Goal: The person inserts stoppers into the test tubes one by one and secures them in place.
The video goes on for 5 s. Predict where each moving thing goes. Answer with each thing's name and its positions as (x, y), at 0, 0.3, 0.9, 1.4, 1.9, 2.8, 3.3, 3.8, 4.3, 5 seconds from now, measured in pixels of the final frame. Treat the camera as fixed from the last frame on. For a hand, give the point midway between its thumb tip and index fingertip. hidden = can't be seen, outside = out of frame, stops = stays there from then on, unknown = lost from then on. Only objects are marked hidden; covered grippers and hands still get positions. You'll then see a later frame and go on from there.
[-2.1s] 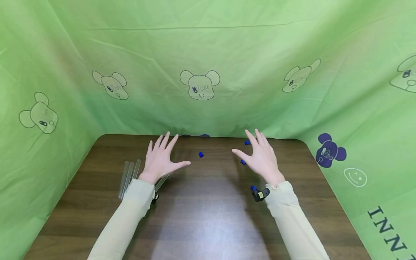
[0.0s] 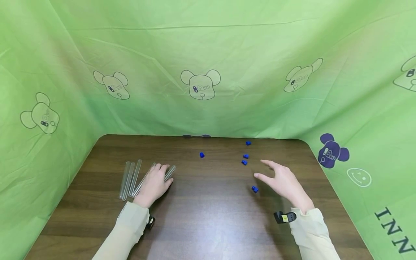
clear glass test tube: (165, 178) (165, 178) (167, 179) (168, 181) (168, 181) (170, 178) (172, 176) (176, 174) (183, 172) (191, 174)
small blue stopper: (255, 189) (255, 189) (255, 190) (253, 188) (252, 187) (252, 184) (250, 181) (248, 177) (245, 170) (237, 161)
left hand: (182, 173) (182, 173) (182, 176) (182, 179) (182, 180) (183, 175) (186, 172) (190, 167) (197, 166) (205, 170)
right hand: (269, 167) (268, 178) (267, 192) (264, 190) (262, 188) (262, 185) (260, 182) (258, 177) (254, 169) (247, 161)

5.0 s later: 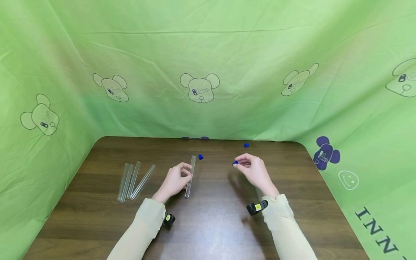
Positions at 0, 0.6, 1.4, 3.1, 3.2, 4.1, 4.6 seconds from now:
clear glass test tube: (190, 176) (196, 176) (205, 182) (210, 185) stops
small blue stopper: (235, 163) (231, 158) (222, 156) (214, 161) (213, 161) (211, 159) (212, 157)
left hand: (203, 172) (209, 174) (218, 178) (223, 182) unknown
right hand: (246, 163) (240, 158) (232, 154) (223, 158) (223, 158) stops

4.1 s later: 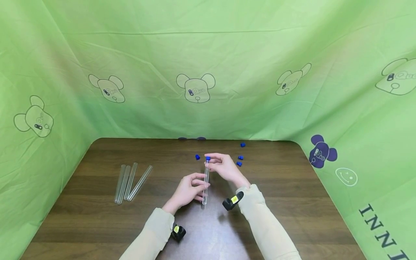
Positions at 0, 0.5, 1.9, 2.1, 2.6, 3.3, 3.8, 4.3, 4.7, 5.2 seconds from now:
clear glass test tube: (206, 183) (207, 181) (207, 180) (207, 180) (206, 179) (206, 179) (206, 179) (204, 178) (200, 177) (197, 177)
small blue stopper: (208, 158) (209, 157) (209, 156) (209, 156) (208, 156) (209, 156) (209, 156) (207, 155) (203, 154) (199, 154)
left hand: (219, 181) (220, 183) (219, 182) (219, 182) (219, 181) (219, 181) (219, 180) (217, 180) (213, 179) (209, 178)
right hand: (216, 161) (217, 159) (216, 160) (216, 159) (216, 159) (216, 159) (216, 158) (216, 157) (219, 157) (225, 155)

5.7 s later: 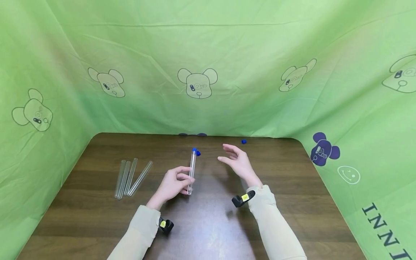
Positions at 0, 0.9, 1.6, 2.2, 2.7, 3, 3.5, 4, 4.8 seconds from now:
clear glass test tube: (192, 173) (184, 175) (176, 177) (167, 178) (163, 178) (161, 179) stops
small blue stopper: (194, 149) (186, 152) (178, 155) (170, 157) (166, 158) (164, 159) stops
left hand: (204, 175) (197, 177) (187, 178) (179, 178) (174, 178) (172, 179) (171, 180) (171, 180) (160, 169)
right hand: (232, 151) (244, 151) (252, 152) (251, 154) (251, 155) (250, 157) stops

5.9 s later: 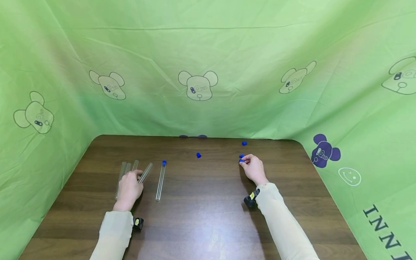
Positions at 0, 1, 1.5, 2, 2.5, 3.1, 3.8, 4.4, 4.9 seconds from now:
clear glass test tube: (142, 179) (143, 178) (145, 174) (149, 172) (156, 169) (166, 168) (177, 171) (188, 175) (195, 177)
small blue stopper: (242, 160) (244, 159) (242, 158) (240, 158) (236, 157) (232, 158) (229, 159) (226, 160) (225, 159)
left hand: (151, 177) (153, 177) (157, 174) (161, 170) (168, 168) (178, 167) (189, 170) (201, 174) (208, 176)
right hand: (253, 161) (255, 161) (253, 159) (250, 158) (247, 156) (243, 157) (239, 159) (238, 157) (236, 156)

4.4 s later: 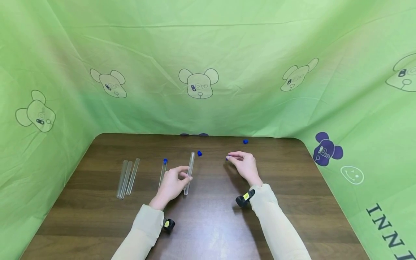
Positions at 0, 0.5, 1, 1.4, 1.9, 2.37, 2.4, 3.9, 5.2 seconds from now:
clear glass test tube: (189, 173) (196, 176) (199, 177) (202, 179) (203, 179) (204, 180) stops
small blue stopper: (227, 158) (225, 157) (223, 157) (220, 157) (217, 156) (215, 156) (215, 156) (211, 158) (209, 157)
left hand: (202, 173) (209, 175) (212, 176) (214, 177) (216, 178) (218, 180) stops
right hand: (239, 155) (237, 154) (234, 152) (231, 153) (228, 152) (227, 151) (226, 151) (221, 155) (217, 160)

